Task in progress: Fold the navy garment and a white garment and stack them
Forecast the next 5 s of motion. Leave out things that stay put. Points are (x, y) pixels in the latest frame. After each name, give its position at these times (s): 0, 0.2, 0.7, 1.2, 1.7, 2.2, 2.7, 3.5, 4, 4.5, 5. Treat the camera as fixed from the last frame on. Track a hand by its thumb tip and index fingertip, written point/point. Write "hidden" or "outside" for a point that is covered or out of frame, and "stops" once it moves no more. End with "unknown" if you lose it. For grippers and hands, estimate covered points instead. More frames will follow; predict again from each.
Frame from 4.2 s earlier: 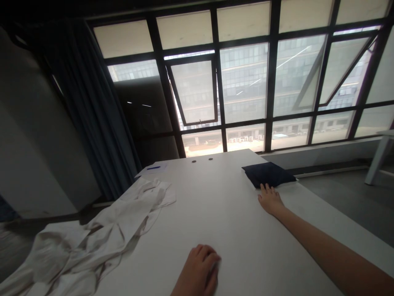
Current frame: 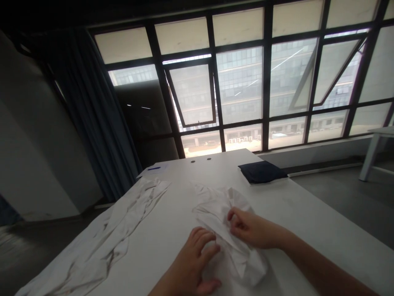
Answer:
white shirt: (227, 230) (227, 232) (224, 224) (216, 213) (222, 244) (233, 256) (230, 235) (234, 250) (222, 251) (219, 247) (212, 235)
left hand: (217, 278)/(221, 245) (229, 255)/(230, 232) (213, 237)/(214, 235) (166, 204)/(169, 204) (175, 214)/(180, 214) (212, 243)/(215, 232) (204, 207)/(197, 202) (198, 217)/(202, 213) (178, 210)/(179, 196) (208, 221)/(208, 217) (171, 196)/(170, 199)
right hand: (236, 232)/(230, 224) (235, 218)/(225, 212) (239, 204)/(245, 211) (262, 179)/(266, 185) (247, 251)/(250, 249) (235, 227)/(228, 211) (251, 185)/(248, 184) (256, 197)/(257, 197) (254, 242)/(258, 238) (250, 259)/(240, 239) (263, 210)/(268, 206)

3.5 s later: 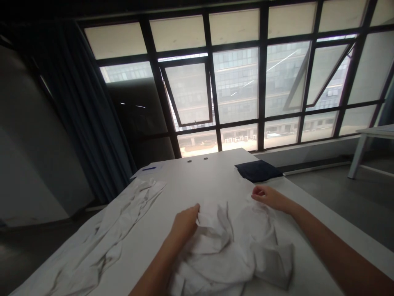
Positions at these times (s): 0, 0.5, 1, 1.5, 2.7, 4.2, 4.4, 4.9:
white shirt: (231, 251) (219, 252) (216, 249) (209, 237) (199, 240) (232, 227) (230, 217) (224, 210)
left hand: (195, 218)/(198, 214) (174, 212)/(175, 198) (205, 222)/(205, 218) (166, 197)/(165, 200) (186, 218)/(185, 209) (204, 239)/(213, 236) (186, 211)/(189, 208) (202, 210)/(192, 199)
right hand: (252, 196)/(254, 196) (251, 242)/(255, 238) (247, 260)/(237, 240) (260, 209)/(265, 206) (231, 209)/(233, 212) (253, 244)/(247, 223) (242, 233)/(241, 218) (228, 245)/(228, 245)

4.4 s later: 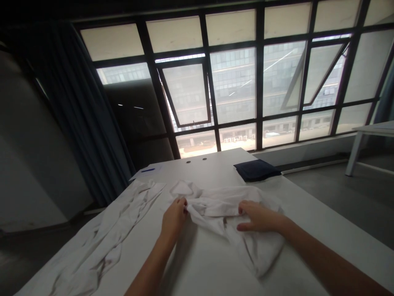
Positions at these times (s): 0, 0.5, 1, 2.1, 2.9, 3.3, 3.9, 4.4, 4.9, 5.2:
white shirt: (229, 216) (223, 210) (224, 213) (217, 216) (207, 208) (212, 219) (217, 229) (242, 237) (259, 242) (257, 244)
left hand: (185, 211)/(189, 208) (202, 210)/(191, 199) (189, 200)/(181, 191) (199, 245)/(200, 214) (174, 222)/(178, 215) (152, 225)/(161, 210) (178, 218)/(173, 214) (189, 203)/(193, 198) (244, 264)/(241, 263) (221, 219)/(223, 221)
right hand: (241, 232)/(240, 217) (227, 245)/(227, 244) (238, 231)/(236, 225) (244, 238)/(242, 225) (253, 189)/(252, 188) (267, 183)/(264, 187) (224, 254)/(214, 232) (242, 266)/(240, 265) (231, 204)/(228, 203) (234, 200)/(233, 204)

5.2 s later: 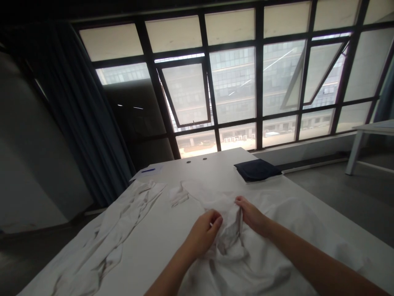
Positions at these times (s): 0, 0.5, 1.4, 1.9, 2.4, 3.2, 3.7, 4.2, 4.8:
white shirt: (259, 244) (257, 246) (250, 247) (252, 247) (251, 247) stops
left hand: (222, 219)/(224, 221) (226, 227)/(223, 227) (205, 219)/(199, 222) (217, 232)/(212, 223) (204, 210)/(200, 211) (214, 212)/(212, 211) (209, 212)/(207, 219) (205, 212)/(199, 222) (192, 209)/(198, 209)
right hand: (235, 200)/(234, 204) (237, 204)/(235, 204) (235, 216)/(240, 212) (246, 201)/(248, 198) (237, 196)/(242, 195) (229, 231)/(224, 224) (227, 215)/(228, 218) (228, 212)/(228, 215) (231, 209)/(230, 214)

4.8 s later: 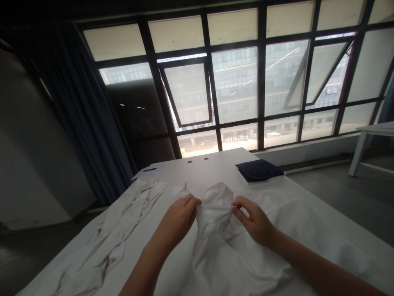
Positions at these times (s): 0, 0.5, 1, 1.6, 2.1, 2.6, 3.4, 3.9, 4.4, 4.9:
white shirt: (252, 248) (252, 250) (252, 247) (252, 248) (252, 248) (252, 248) (253, 250) (240, 241) (239, 244) (236, 244)
left hand: (195, 208)/(201, 208) (204, 223)/(204, 233) (203, 207)/(198, 216) (207, 210)/(203, 218) (207, 214)/(205, 213) (203, 215)/(206, 212) (223, 224)/(225, 217) (165, 215)/(166, 208) (193, 216)/(187, 205) (192, 209)/(192, 207)
right hand: (233, 209)/(233, 213) (235, 222)/(223, 215) (239, 208)/(239, 213) (238, 227)/(240, 227) (233, 217)/(238, 218) (234, 214)/(232, 215) (228, 222)/(227, 223) (248, 207)/(245, 198) (252, 222)/(252, 209) (252, 201)/(252, 203)

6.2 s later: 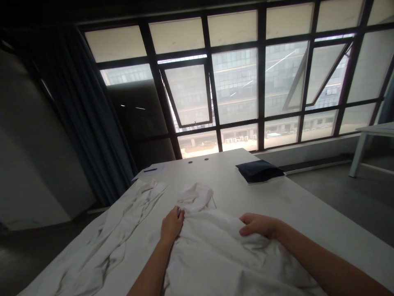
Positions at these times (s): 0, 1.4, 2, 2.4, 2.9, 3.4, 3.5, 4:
white shirt: (228, 251) (235, 243) (234, 246) (233, 245) (236, 252) (231, 248) (231, 246) (230, 226)
left hand: (182, 211)/(181, 212) (169, 210)/(170, 203) (189, 217)/(191, 205) (195, 233)/(197, 213) (186, 239)/(187, 239) (173, 227)/(169, 229) (172, 221)/(170, 224) (176, 187)/(174, 184)
right hand: (243, 234)/(238, 233) (273, 184)/(269, 178) (253, 207)/(251, 199) (257, 219)/(251, 207) (266, 220)/(263, 214) (275, 202)/(278, 206) (274, 196)/(277, 199) (261, 162)/(262, 159)

